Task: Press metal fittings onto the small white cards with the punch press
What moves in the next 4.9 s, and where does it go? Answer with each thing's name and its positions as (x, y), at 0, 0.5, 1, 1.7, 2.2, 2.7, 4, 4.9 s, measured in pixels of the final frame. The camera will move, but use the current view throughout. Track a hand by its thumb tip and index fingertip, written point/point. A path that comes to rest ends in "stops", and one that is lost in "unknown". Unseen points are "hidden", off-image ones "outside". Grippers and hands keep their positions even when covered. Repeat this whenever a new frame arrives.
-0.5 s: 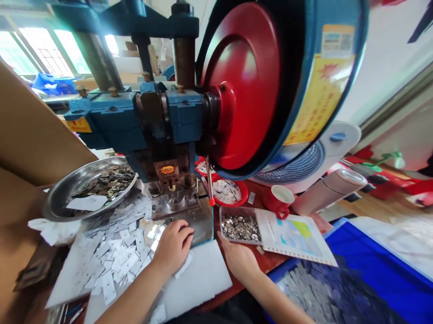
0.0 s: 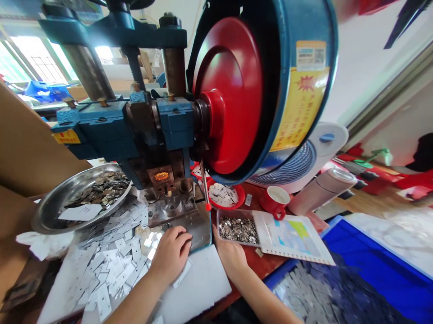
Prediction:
left hand: (187, 240)/(192, 237) (187, 241)/(192, 237) (187, 241)/(192, 238) (194, 245)/(199, 242) (204, 253)/(209, 249) (204, 255)/(210, 251) (206, 257)/(212, 253) (194, 238)/(196, 242)
right hand: (222, 243)/(215, 225) (220, 238)/(215, 229) (234, 249)/(228, 243) (226, 249)/(224, 247) (235, 261)/(223, 246) (234, 252)/(225, 249) (250, 292)/(244, 292) (228, 254)/(221, 249)

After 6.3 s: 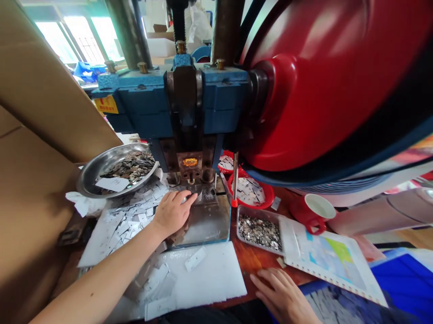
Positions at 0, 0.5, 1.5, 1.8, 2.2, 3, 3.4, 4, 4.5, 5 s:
small white card: hidden hidden hidden hidden hidden hidden hidden (163, 265) (168, 237) (166, 237)
left hand: (187, 205)/(198, 196) (174, 209)/(181, 201) (150, 302)/(160, 271) (160, 291)/(169, 265) (174, 290)/(189, 279) (181, 282)/(190, 274) (182, 286)/(187, 277) (174, 260)/(175, 261) (166, 226)/(166, 229) (163, 227)/(164, 231)

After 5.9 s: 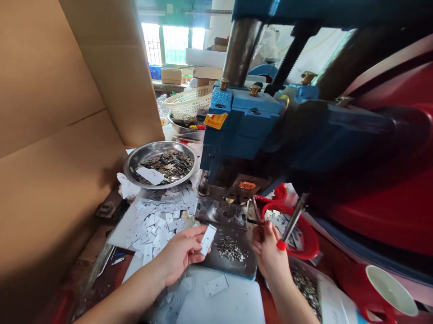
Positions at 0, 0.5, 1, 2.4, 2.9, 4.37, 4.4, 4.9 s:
small white card: (208, 239) (220, 235) (227, 204) stops
small flat metal plate: hidden hidden hidden (197, 230) (204, 234) (223, 202) stops
left hand: (201, 247)/(208, 229) (220, 239)/(225, 234) (221, 202)/(223, 201) (191, 247)/(194, 245) (199, 237)/(203, 238) (221, 200)/(222, 201) stops
right hand: (263, 218)/(257, 223) (227, 234)/(224, 233) (232, 203)/(229, 205) (231, 244)/(223, 234) (235, 222)/(230, 217) (236, 214)/(226, 206) stops

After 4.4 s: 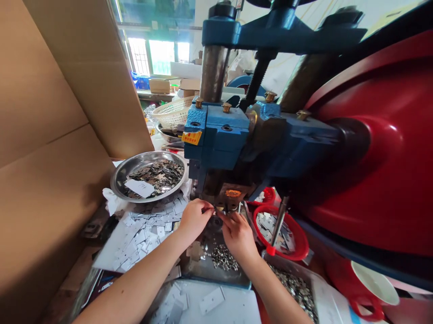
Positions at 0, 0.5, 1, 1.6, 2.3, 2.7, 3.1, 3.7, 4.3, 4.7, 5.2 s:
small white card: (216, 212) (216, 212) (216, 212) (217, 213) (271, 225) hidden hidden hidden hidden hidden hidden
small white card: hidden hidden hidden hidden (171, 248) (186, 245) (187, 248) (195, 244) (206, 231) (210, 236) (217, 213)
left hand: (211, 208)/(213, 209) (210, 208)/(211, 208) (178, 217)/(181, 215) (163, 260)/(163, 258) (173, 238)/(174, 242) (187, 248)/(188, 243) (187, 249)/(186, 242) (189, 242)/(191, 236) (199, 233)/(202, 224) (200, 239)/(209, 234) (211, 210)/(213, 209)
right hand: (228, 221)/(217, 214) (226, 221)/(216, 215) (276, 254)/(265, 245) (227, 210)/(227, 216) (265, 218)/(260, 222) (238, 246)/(231, 244) (217, 239)/(214, 242) (226, 218)/(223, 218) (226, 219)/(220, 213) (216, 233)/(217, 245) (223, 209)/(222, 212)

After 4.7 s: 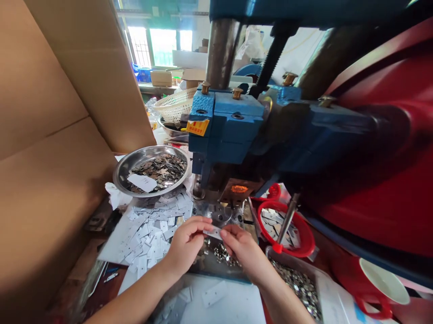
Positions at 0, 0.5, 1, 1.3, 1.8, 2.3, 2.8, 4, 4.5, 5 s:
small white card: (214, 232) (221, 209) stops
left hand: (203, 234)/(213, 230) (214, 205)/(216, 205) (213, 205)/(214, 199) (216, 234)/(221, 236) (205, 228)/(220, 234) (191, 234)/(195, 231) (186, 235)/(190, 233) (186, 237)/(186, 235) (187, 234)/(190, 230) (187, 230)/(191, 227)
right hand: (220, 228)/(221, 240) (226, 204)/(226, 207) (238, 203)/(237, 205) (238, 228)/(232, 229) (213, 255)/(210, 255) (236, 233)/(232, 234) (227, 218)/(225, 221) (235, 219)/(231, 217) (242, 220)/(238, 220) (234, 219)/(228, 218)

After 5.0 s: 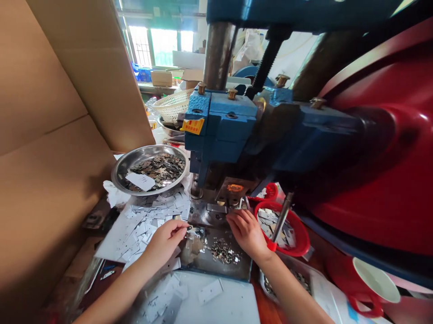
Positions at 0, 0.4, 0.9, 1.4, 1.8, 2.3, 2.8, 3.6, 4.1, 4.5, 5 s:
small white card: hidden hidden hidden hidden hidden hidden (168, 247) (184, 240) (194, 232) (204, 234) (215, 208)
small flat metal plate: (189, 227) (201, 212) (216, 206) (216, 206) hidden hidden hidden hidden hidden hidden hidden
left hand: (184, 229)/(188, 226) (197, 214)/(200, 212) (212, 205)/(215, 203) (210, 204)/(213, 202) (198, 202)/(201, 198) (177, 235)/(179, 235) (170, 250)/(171, 247) (184, 235)/(187, 221) (194, 229)/(194, 219) (198, 237)/(204, 223) (213, 206)/(215, 204)
right hand: (230, 218)/(225, 217) (221, 207)/(219, 208) (231, 211)/(218, 206) (228, 213)/(216, 208) (262, 228)/(252, 222) (261, 224)/(249, 218) unknown

